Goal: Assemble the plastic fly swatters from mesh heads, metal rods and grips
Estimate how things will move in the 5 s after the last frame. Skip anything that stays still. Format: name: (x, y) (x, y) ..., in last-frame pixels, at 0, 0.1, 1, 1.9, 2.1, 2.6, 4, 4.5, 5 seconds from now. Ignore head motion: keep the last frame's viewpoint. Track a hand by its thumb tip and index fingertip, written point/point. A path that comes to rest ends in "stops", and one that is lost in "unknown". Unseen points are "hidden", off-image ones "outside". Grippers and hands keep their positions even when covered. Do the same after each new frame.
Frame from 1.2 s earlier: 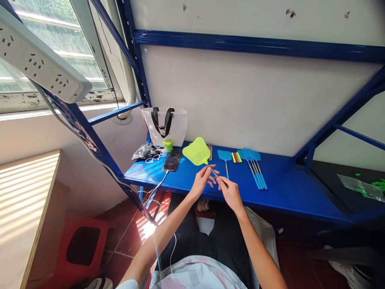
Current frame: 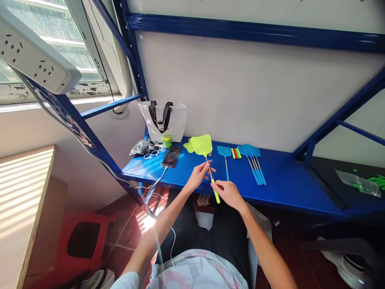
left hand: (211, 164)/(215, 163) (215, 169)/(216, 168) (209, 173)/(211, 170) (207, 171)/(207, 167) (201, 169)/(200, 164) (201, 169)/(200, 164) (200, 171)/(200, 167) stops
right hand: (212, 181)/(217, 192) (214, 178)/(219, 190) (209, 180)/(209, 173) (226, 177)/(220, 170) (226, 177)/(224, 169) stops

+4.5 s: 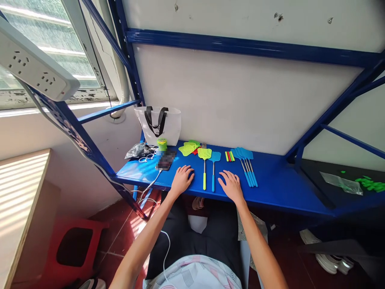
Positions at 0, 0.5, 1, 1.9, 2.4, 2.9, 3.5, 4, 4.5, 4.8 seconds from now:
yellow-green fly swatter: (205, 167) (205, 167) (205, 167) (205, 167) (205, 167) (205, 167) (213, 168) (218, 167) (224, 170) (221, 171)
blue fly swatter: (214, 170) (214, 170) (214, 170) (214, 170) (214, 170) (213, 169) (219, 169) stops
right hand: (219, 178)/(218, 174) (219, 176)/(218, 173) (218, 180)/(219, 173) (219, 180)/(219, 173) (219, 179)/(218, 172) (201, 188)/(201, 178) (217, 181)/(219, 183) (224, 175)/(224, 177) (227, 175)/(230, 178) (224, 177)/(226, 181)

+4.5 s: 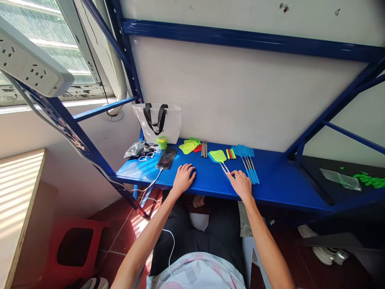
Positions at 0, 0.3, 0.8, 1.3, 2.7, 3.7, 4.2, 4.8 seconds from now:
yellow-green fly swatter: (226, 168) (223, 169) (246, 158) (259, 162) stops
blue fly swatter: (223, 169) (224, 169) (249, 161) (256, 165) stops
yellow-green mesh head: (186, 148) (186, 148) (186, 148) (186, 148) (186, 148) (186, 148) (186, 147) (183, 167)
yellow-green mesh head: hidden hidden hidden hidden (192, 145) (192, 145) (192, 144) (197, 166)
left hand: (195, 172)/(196, 169) (195, 172)/(196, 169) (195, 172)/(196, 169) (195, 172)/(196, 169) (195, 172)/(196, 169) (193, 164)/(195, 160) (197, 151)/(195, 146) (198, 172)/(195, 175)
right hand: (229, 173)/(231, 176) (226, 176)/(228, 179) (246, 167)/(247, 170) (257, 165)/(258, 167) (227, 175)/(223, 175) (226, 175)/(222, 175) (225, 175)/(221, 174) (212, 165)/(209, 160)

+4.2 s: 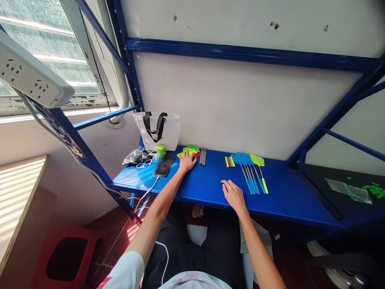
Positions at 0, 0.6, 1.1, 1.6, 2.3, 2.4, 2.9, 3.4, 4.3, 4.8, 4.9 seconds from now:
yellow-green mesh head: (184, 155) (180, 176) (183, 178) (185, 179) (184, 177) stops
yellow-green mesh head: (190, 152) (194, 174) (198, 180) (200, 182) (199, 181) (198, 180) stops
metal rod: hidden (203, 156) (205, 158) (209, 170) (208, 173) (209, 172) (206, 175) stops
metal rod: hidden (205, 157) (207, 159) (211, 169) (211, 171) (211, 171) (208, 173) stops
left hand: (195, 158)/(194, 153) (195, 181)/(193, 183) (199, 184)/(200, 180) (198, 185)/(201, 183) (200, 188)/(200, 186) (200, 187)/(200, 186) (198, 186)/(200, 182) (197, 184)/(201, 182) (198, 184)/(201, 182) (198, 183)/(198, 179) (198, 183)/(198, 179)
right hand: (224, 185)/(219, 183) (210, 174)/(207, 168) (205, 169)/(205, 165) (209, 185)/(209, 180) (213, 188)/(209, 183) (213, 187)/(209, 181) (234, 166)/(234, 164) (233, 164)/(235, 169) (218, 184)/(219, 188) stops

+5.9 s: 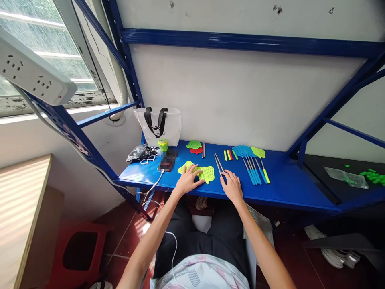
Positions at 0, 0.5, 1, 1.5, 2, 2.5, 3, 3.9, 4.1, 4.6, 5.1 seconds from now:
yellow-green mesh head: (206, 174) (206, 176) (206, 176) (206, 176) (205, 174) (203, 171) (203, 171) (202, 170) (201, 170) stops
metal rod: (218, 166) (218, 170) (216, 168) (218, 169) (215, 170) (211, 172) (211, 172) (211, 172) (211, 172) (209, 171) (207, 170)
metal rod: (220, 165) (224, 164) (225, 164) (220, 169) (216, 169) (209, 171) stops
yellow-green grip: (226, 155) (226, 155) (226, 155) (226, 155) (226, 155) (226, 155) (224, 156) (225, 167) (225, 167) (226, 168) (227, 169)
yellow-green grip: (231, 155) (231, 155) (231, 155) (231, 155) (231, 155) (231, 155) (231, 155) (228, 166) stops
left hand: (205, 180)/(203, 172) (205, 181)/(202, 170) (205, 180)/(202, 170) (205, 181)/(203, 171) (204, 179)/(202, 169) (201, 176)/(202, 172) (201, 176)/(202, 172) (199, 174)/(202, 171) (197, 174)/(202, 172) (210, 179)/(213, 175) (207, 177)/(203, 179)
right hand: (222, 176)/(220, 174) (223, 179)/(223, 178) (223, 176)/(221, 172) (222, 177)/(220, 173) (217, 181)/(215, 176) (224, 174)/(221, 169) (224, 163)/(223, 159) (226, 176)/(226, 169) stops

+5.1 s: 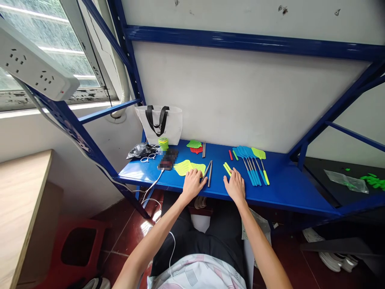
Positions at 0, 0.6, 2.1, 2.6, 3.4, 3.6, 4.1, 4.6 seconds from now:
metal rod: (207, 170) (207, 160) (191, 167) (189, 166) (195, 170) (202, 162) (216, 165) (215, 165)
yellow-green grip: (227, 169) (227, 170) (210, 175) (211, 174) (212, 183) (212, 177) (217, 178) (216, 180)
left hand: (207, 177)/(203, 179) (203, 169)/(201, 177) (203, 169)/(205, 172) (198, 166)/(202, 169) (205, 173)/(207, 179) (206, 174)/(202, 181) (204, 184)/(201, 188) (205, 180)/(201, 186)
right hand: (226, 176)/(228, 170) (230, 174)/(230, 176) (216, 176)/(215, 179) (216, 176)/(216, 178) (210, 183)/(209, 185) (213, 179)/(214, 186) (216, 177)/(218, 185) (227, 173)/(225, 173)

